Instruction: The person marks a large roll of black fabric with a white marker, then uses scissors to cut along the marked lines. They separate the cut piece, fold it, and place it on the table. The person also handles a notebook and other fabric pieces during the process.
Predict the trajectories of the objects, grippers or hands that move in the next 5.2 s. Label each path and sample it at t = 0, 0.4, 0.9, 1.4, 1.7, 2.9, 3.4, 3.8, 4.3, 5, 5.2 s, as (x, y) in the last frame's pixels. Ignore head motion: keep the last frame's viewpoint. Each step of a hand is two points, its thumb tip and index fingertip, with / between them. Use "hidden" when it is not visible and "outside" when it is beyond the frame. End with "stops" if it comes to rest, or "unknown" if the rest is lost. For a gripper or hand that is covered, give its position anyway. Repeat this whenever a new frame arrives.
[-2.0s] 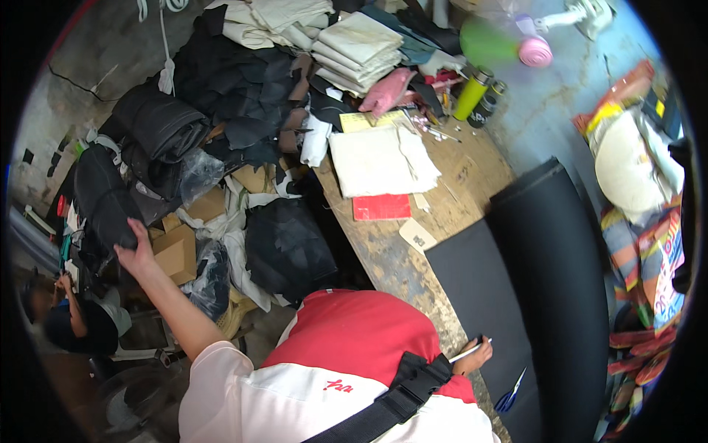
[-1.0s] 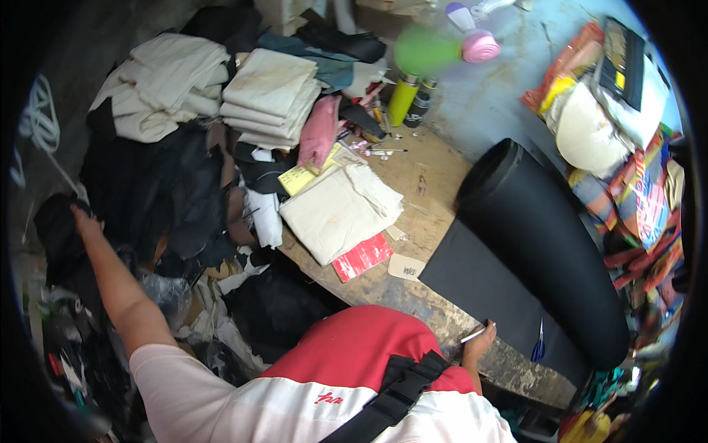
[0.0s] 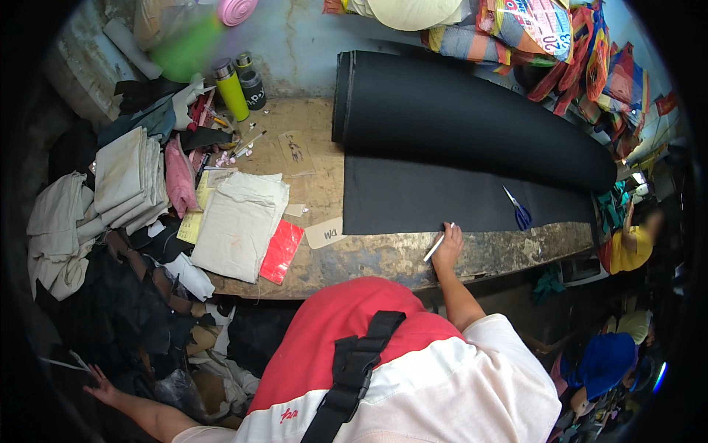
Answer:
white marker: (437, 245) (444, 239) (422, 222) (424, 221) (424, 221) (424, 221) (403, 207) (296, 183) (287, 163) (343, 208) (344, 208)
blue-handled scissors: (518, 209) (518, 209) (518, 209) (515, 206) (495, 207) (311, 184) stops
cardboard template marked DM: (325, 234) (325, 234) (325, 234) (325, 234) (325, 234) (330, 237) (318, 221) (247, 163) stops
left hand: (82, 380)/(87, 376) (92, 380)/(99, 398) (355, 262)/(338, 243) (368, 264)/(345, 240) (373, 268)/(344, 239) (333, 255)/(328, 230) (318, 231)/(305, 224) (288, 230)/(251, 199) (284, 225)/(249, 208) (232, 257)/(217, 259) (233, 257)/(223, 252)
right hand: (440, 233)/(446, 224) (443, 225)/(449, 219) (425, 231)/(430, 218) (504, 216)/(518, 208) (483, 222)/(496, 213) (377, 209)/(372, 192) (418, 224)/(417, 220) (306, 202)/(306, 192) (290, 178)/(297, 176) (346, 205)/(359, 189) (346, 205)/(359, 189)

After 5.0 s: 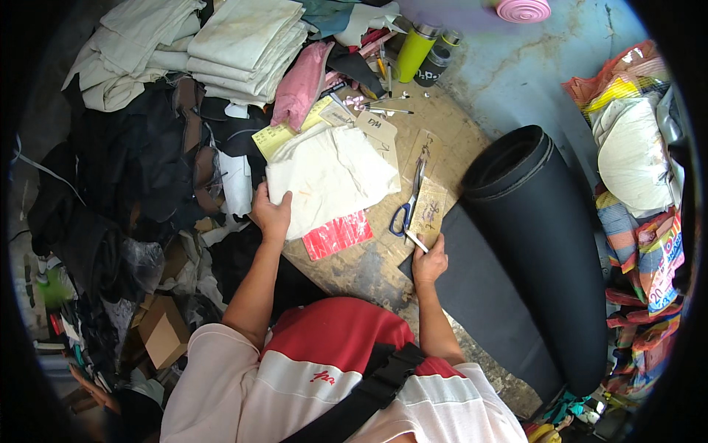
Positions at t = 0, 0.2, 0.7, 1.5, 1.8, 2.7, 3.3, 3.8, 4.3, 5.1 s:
folded white cloth: (330, 179) (338, 177) (291, 142) (265, 4) stops
red notebook: (337, 234) (337, 234) (337, 234) (327, 208) (328, 208) (324, 212) (325, 213) (321, 212) (337, 224) (320, 213)
left hand: (288, 193)/(274, 183) (291, 196)/(286, 186) (242, 126)/(239, 99) (294, 172)/(285, 165) (323, 213)/(301, 193) (345, 220)/(346, 199) (315, 211)/(320, 196) (370, 246)/(372, 230) (329, 226)/(345, 229) (350, 220)/(344, 192)

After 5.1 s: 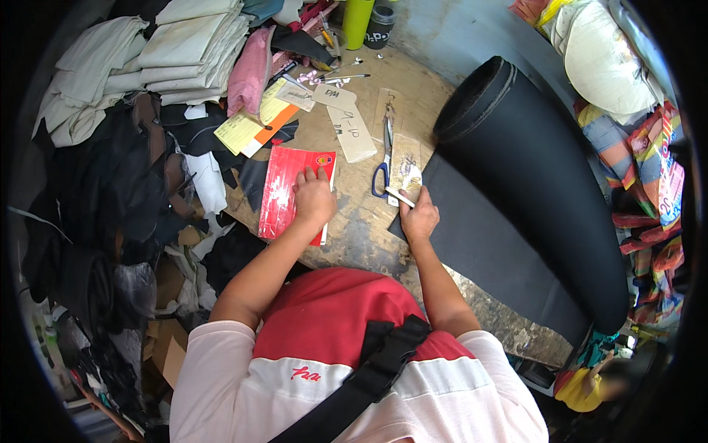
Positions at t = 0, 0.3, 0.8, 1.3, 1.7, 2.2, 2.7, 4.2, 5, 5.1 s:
red notebook: (298, 195) (320, 192) (310, 195) stops
left hand: (330, 194)/(317, 168) (283, 177)/(286, 160) (255, 196)/(234, 190) (302, 214)/(272, 196) (330, 225)/(288, 193) (324, 221)/(288, 192) (345, 245)/(306, 198) (354, 237)/(351, 218) stops

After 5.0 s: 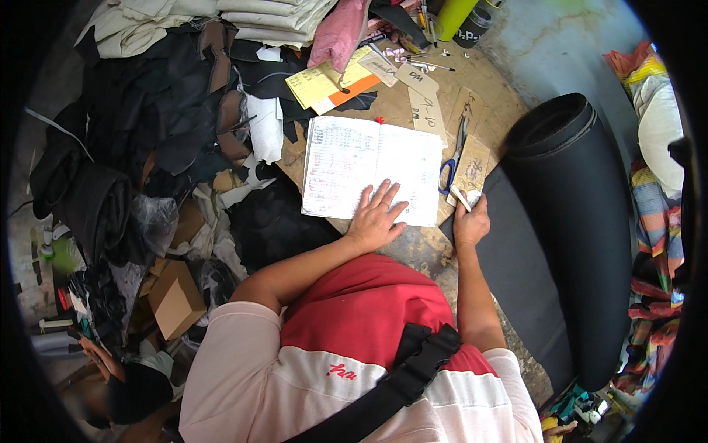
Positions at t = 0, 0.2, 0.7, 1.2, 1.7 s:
left hand: (403, 225)/(404, 204) (403, 226)/(403, 205) (402, 224)/(399, 196) (362, 218)/(351, 189) (403, 208)/(404, 204)

